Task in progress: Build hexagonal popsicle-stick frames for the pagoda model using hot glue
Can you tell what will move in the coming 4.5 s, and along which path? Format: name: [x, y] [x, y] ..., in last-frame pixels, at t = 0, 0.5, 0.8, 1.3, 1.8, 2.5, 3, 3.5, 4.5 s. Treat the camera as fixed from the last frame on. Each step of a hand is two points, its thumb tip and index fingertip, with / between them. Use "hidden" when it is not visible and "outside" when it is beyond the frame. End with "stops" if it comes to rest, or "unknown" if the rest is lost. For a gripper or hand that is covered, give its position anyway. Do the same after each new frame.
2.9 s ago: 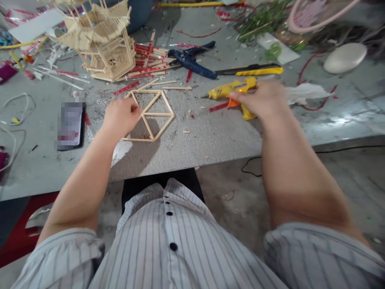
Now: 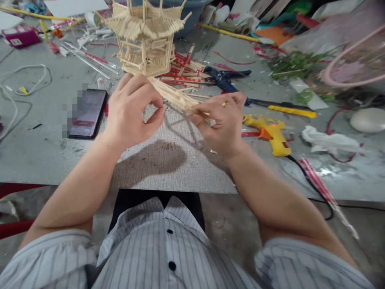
hexagonal wooden stick frame: [174, 96] [172, 92] [171, 93] [176, 88] [174, 106] [171, 116] stops
left hand: [162, 110]/[162, 109] [182, 114]/[184, 105] [185, 113]/[179, 117] [177, 135]/[164, 135] unknown
right hand: [189, 114]/[185, 114] [192, 109]/[187, 107] [190, 110]/[187, 109] [196, 106]/[193, 105] [177, 129]/[176, 127] [169, 145]/[171, 145] [169, 145]/[171, 146] [192, 113]/[189, 119] [186, 136]/[186, 141]

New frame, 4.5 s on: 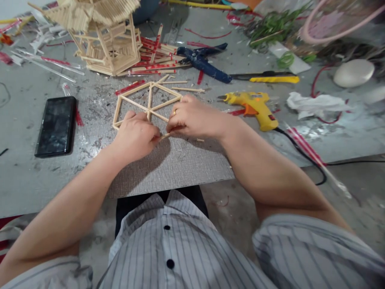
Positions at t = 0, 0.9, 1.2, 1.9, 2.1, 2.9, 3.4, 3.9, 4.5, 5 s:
hexagonal wooden stick frame: [149, 111] [149, 110] [150, 112] [148, 110] [148, 111] [147, 109] [141, 114] stops
left hand: [157, 139]/[153, 144] [154, 137]/[153, 143] [156, 131]/[152, 136] [131, 110]/[133, 101] [131, 109]/[132, 104] [147, 135]/[145, 142] [154, 141]/[150, 144] [158, 138]/[154, 143] [158, 138]/[155, 143] [156, 142]/[149, 146]
right hand: [169, 131]/[171, 136] [167, 131]/[170, 136] [168, 133]/[169, 137] [179, 94]/[173, 94] [179, 94]/[173, 94] [180, 116]/[176, 118] [162, 131]/[161, 135] [163, 137]/[163, 139] [163, 137]/[164, 140] [176, 112]/[167, 112]

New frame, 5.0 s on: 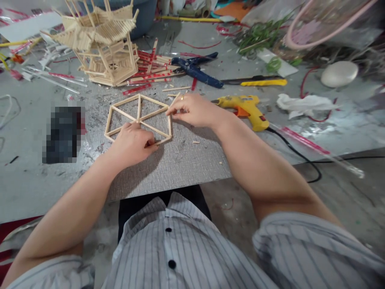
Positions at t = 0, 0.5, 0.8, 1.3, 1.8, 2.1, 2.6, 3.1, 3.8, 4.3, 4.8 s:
hexagonal wooden stick frame: [138, 120] [141, 124] [141, 125] [142, 126] [133, 135] [137, 149] [138, 151] [138, 150] [146, 126] [151, 104] [155, 99]
left hand: [155, 146]/[149, 150] [147, 135]/[140, 143] [108, 114]/[113, 115] [110, 116]/[112, 111] [124, 118]/[126, 112] [125, 123]/[124, 124] [127, 123]/[127, 126] [127, 123]/[126, 126] [102, 103]/[105, 111] [119, 109]/[120, 116] [118, 101]/[122, 111]
right hand: [173, 117]/[165, 117] [176, 107]/[167, 107] [175, 106]/[163, 105] [165, 114]/[164, 115] [159, 131]/[159, 128] [158, 138]/[157, 132] [159, 138]/[157, 133] [157, 138]/[158, 135] [169, 116]/[170, 118] [179, 98]/[181, 97] [178, 96]/[187, 83]

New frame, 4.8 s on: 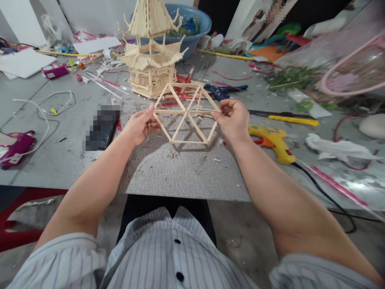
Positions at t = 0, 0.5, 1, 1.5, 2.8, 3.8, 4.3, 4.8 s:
hexagonal wooden stick frame: [187, 112] [188, 106] [186, 98] [184, 96] [174, 107] [181, 101] [175, 103] [184, 95]
left hand: [156, 108]/[158, 116] [159, 117]/[159, 114] [157, 111]/[156, 107] [154, 106]/[156, 102] [172, 123]/[172, 125] [166, 125]/[166, 123] [167, 123]/[167, 120] [164, 124]/[167, 116]
right hand: [207, 113]/[218, 104] [219, 105]/[233, 93] [218, 104]/[213, 106] [215, 106]/[211, 107] [184, 132]/[177, 135] [199, 116]/[197, 118] [203, 115]/[202, 108] [215, 105]/[203, 109]

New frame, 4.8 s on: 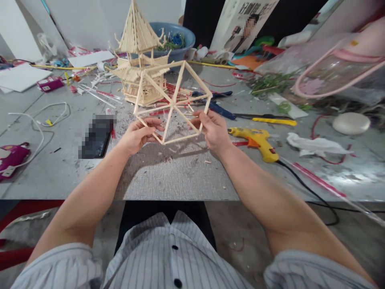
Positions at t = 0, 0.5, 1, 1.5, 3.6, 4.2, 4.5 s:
hexagonal wooden stick frame: [173, 104] [171, 106] [167, 111] [165, 109] [165, 113] stops
left hand: [156, 131]/[159, 123] [147, 112]/[153, 112] [157, 125]/[162, 117] [158, 132]/[155, 106] [151, 131]/[155, 109] stops
right hand: [201, 112]/[192, 115] [196, 115]/[195, 120] [192, 120]/[190, 125] [166, 121]/[169, 120] [171, 90]/[185, 105] [230, 30]/[213, 59] [177, 94]/[173, 88]

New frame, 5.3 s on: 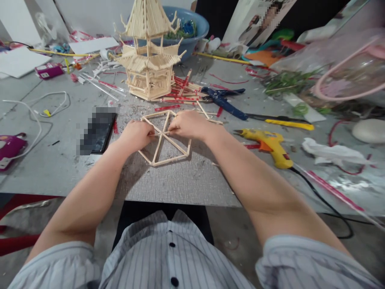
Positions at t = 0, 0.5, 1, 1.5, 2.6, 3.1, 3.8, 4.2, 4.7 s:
hexagonal wooden stick frame: [164, 133] [163, 135] [163, 136] [163, 136] [162, 138] [169, 141] [171, 109] [166, 108] [172, 112]
left hand: [154, 138]/[152, 140] [154, 137]/[153, 140] [154, 137]/[156, 137] [151, 129]/[150, 132] [140, 125]/[139, 107] [149, 125]/[150, 122] [131, 96]/[142, 105] [144, 110]/[152, 110] [149, 114]/[157, 109]
right hand: [171, 133]/[169, 134] [171, 124]/[169, 125] [169, 130]/[165, 134] [153, 170]/[157, 165] [192, 85]/[194, 97] [176, 109]/[178, 109] [190, 87]/[189, 99] [187, 90]/[187, 102] [178, 101]/[183, 102]

